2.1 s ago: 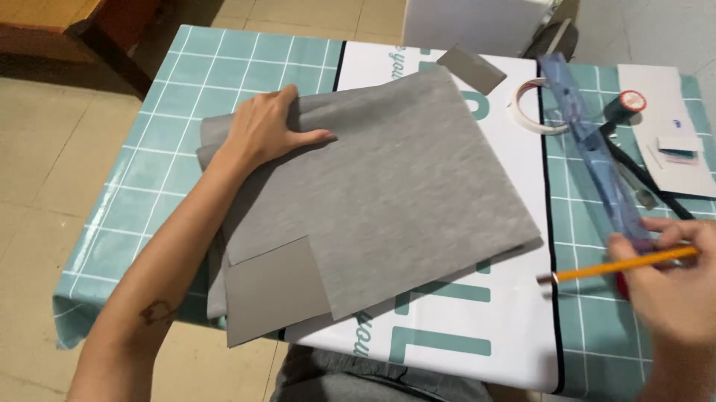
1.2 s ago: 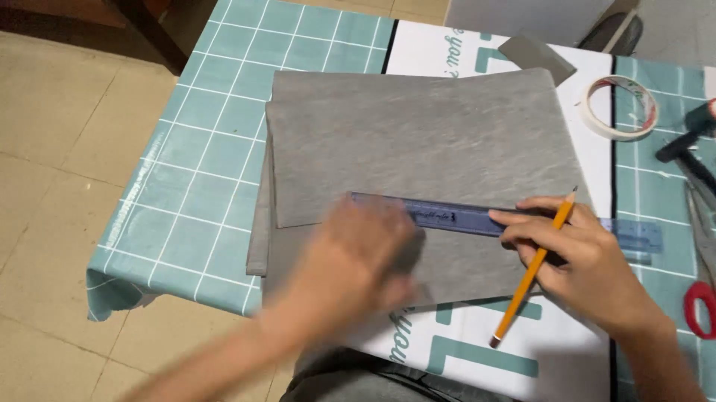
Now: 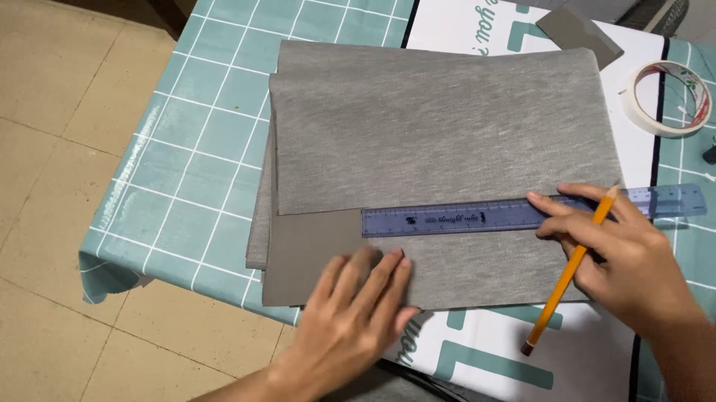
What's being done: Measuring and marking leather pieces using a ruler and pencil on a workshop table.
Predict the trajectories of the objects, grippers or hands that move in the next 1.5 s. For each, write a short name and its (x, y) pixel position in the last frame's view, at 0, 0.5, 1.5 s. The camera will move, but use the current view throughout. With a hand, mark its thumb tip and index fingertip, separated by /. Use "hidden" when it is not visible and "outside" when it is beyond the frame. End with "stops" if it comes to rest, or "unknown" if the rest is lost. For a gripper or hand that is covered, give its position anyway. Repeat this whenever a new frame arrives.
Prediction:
orange pencil: (572, 267) (557, 276) (571, 269)
left hand: (421, 310)/(406, 262) (474, 346)/(417, 242) (455, 309)/(417, 234)
right hand: (560, 232)/(547, 237) (559, 230)/(545, 237) (548, 227)/(537, 216)

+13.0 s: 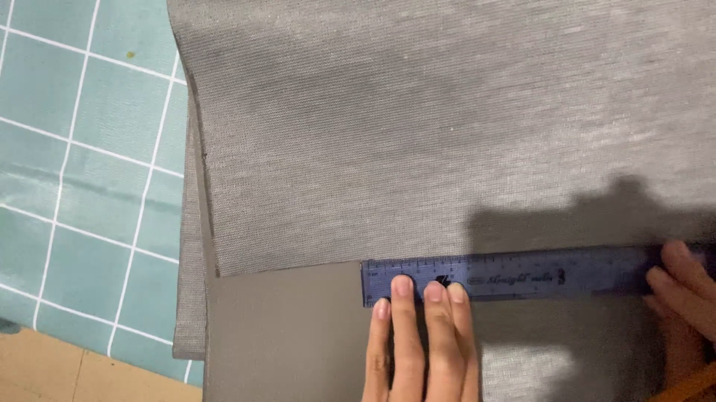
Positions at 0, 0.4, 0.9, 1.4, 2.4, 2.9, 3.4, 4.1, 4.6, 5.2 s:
blue transparent ruler: (638, 271) (649, 275) (684, 303) (680, 304) (650, 303) (647, 302) (638, 295) (628, 292) (642, 295) (652, 297)
orange pencil: (685, 389) outside outside (694, 396) (617, 287) (631, 273) (628, 264) (621, 266) (635, 278) (642, 283)
left hand: (435, 302)/(455, 287) (450, 323)/(475, 291) (460, 353)/(482, 301) (464, 372)/(475, 306) (461, 344)/(471, 299) (459, 336)/(472, 300) (474, 313)/(466, 294) (459, 325)/(471, 296) (460, 321)/(472, 298) (456, 350)/(474, 297)
right hand: (612, 337)/(627, 311) (655, 317)/(671, 277) outside outside/(600, 290) (478, 242)/(512, 257) (492, 203)/(538, 270) (512, 203)/(553, 278) (506, 205)/(558, 280) (509, 217)/(567, 293) (503, 219)/(565, 295)

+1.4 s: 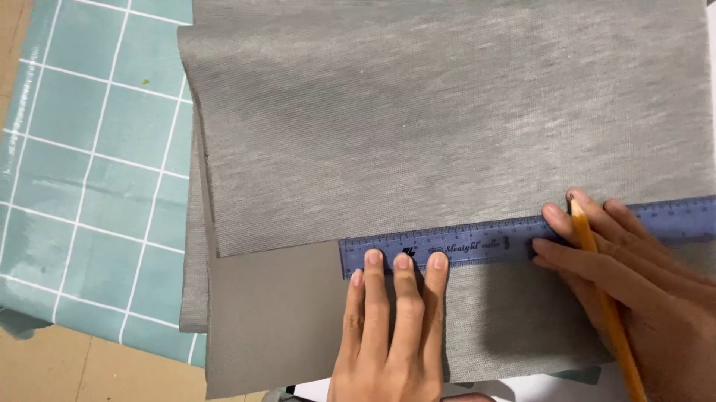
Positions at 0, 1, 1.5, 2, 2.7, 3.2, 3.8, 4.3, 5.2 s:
blue transparent ruler: (584, 232) (556, 229) (555, 229) (552, 227) (544, 226) (555, 228) (561, 227) (563, 226) (571, 228)
orange pencil: (607, 307) (537, 224) (543, 210) (543, 206) (537, 207) (548, 215) (555, 219) (561, 220) (567, 215)
left hand: (428, 307)/(435, 256) (426, 288)/(432, 251) (425, 284)/(432, 251) (438, 267)/(428, 248) (426, 277)/(431, 249) (427, 274)/(434, 252) (423, 294)/(435, 252) (465, 342)/(435, 254) (492, 382)/(436, 258)
right hand: (556, 328)/(536, 238) (436, 208)/(460, 213) (442, 173)/(479, 219) (459, 173)/(492, 225) (454, 175)/(495, 226) (458, 184)/(503, 235) (454, 186)/(502, 238) (454, 186)/(502, 238) (457, 188)/(499, 233)

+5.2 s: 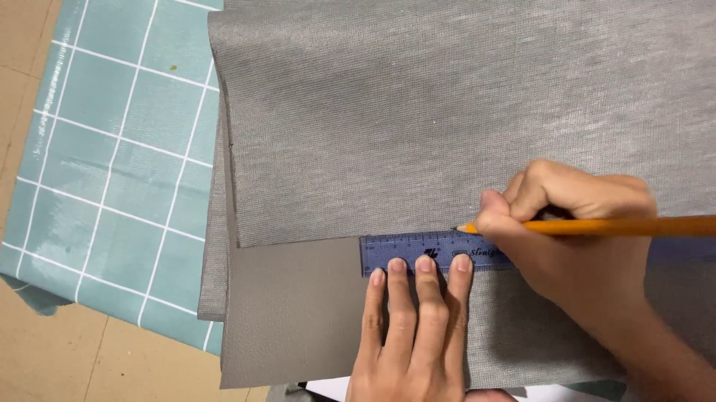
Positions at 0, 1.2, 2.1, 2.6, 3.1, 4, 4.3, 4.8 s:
blue transparent ruler: (610, 242) (584, 252) (597, 251) (604, 250) (598, 250) stops
orange pencil: (606, 228) (527, 191) (590, 206) (607, 210) (545, 188) (533, 190) (532, 192) (553, 195)
left hand: (514, 399)/(458, 264) outside/(443, 269) outside/(457, 263) outside/(458, 262) outside/(453, 264) outside/(445, 268) outside/(444, 268) outside/(451, 266)
right hand: (484, 192)/(529, 242) (368, 208)/(423, 239) (456, 196)/(513, 239) (478, 198)/(531, 232) (386, 201)/(443, 235) (366, 209)/(422, 237) (366, 209)/(422, 237) (407, 207)/(458, 236)

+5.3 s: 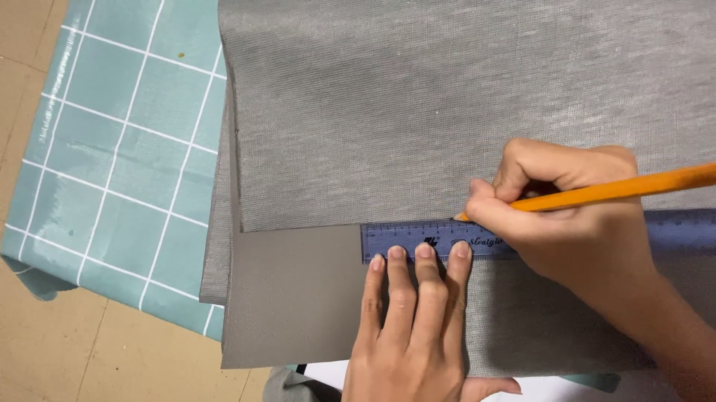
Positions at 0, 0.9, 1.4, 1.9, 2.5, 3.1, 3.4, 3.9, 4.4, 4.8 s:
blue transparent ruler: (603, 234) (605, 234) (606, 234) (608, 234) (589, 337) outside outside (433, 339) (425, 332) (428, 320)
orange pencil: (606, 192) (612, 194) (613, 197) (615, 200) (708, 283) outside outside (564, 366) (553, 336) (563, 351)
left hand: (523, 391)/(458, 251) (526, 391)/(459, 251) (526, 389)/(458, 251) (524, 391)/(459, 252) outside/(468, 294) (445, 363)/(431, 308) (468, 363)/(468, 311) (431, 260)/(439, 214) (441, 286)/(431, 186) (440, 282)/(432, 178)
right hand: (473, 183)/(532, 221) (482, 183)/(539, 220) (480, 179)/(534, 221) (480, 181)/(530, 222) (621, 237)/(597, 226) outside (537, 374)/(519, 371) (525, 287)/(515, 281) (488, 294)/(480, 264) (479, 297)/(477, 260)

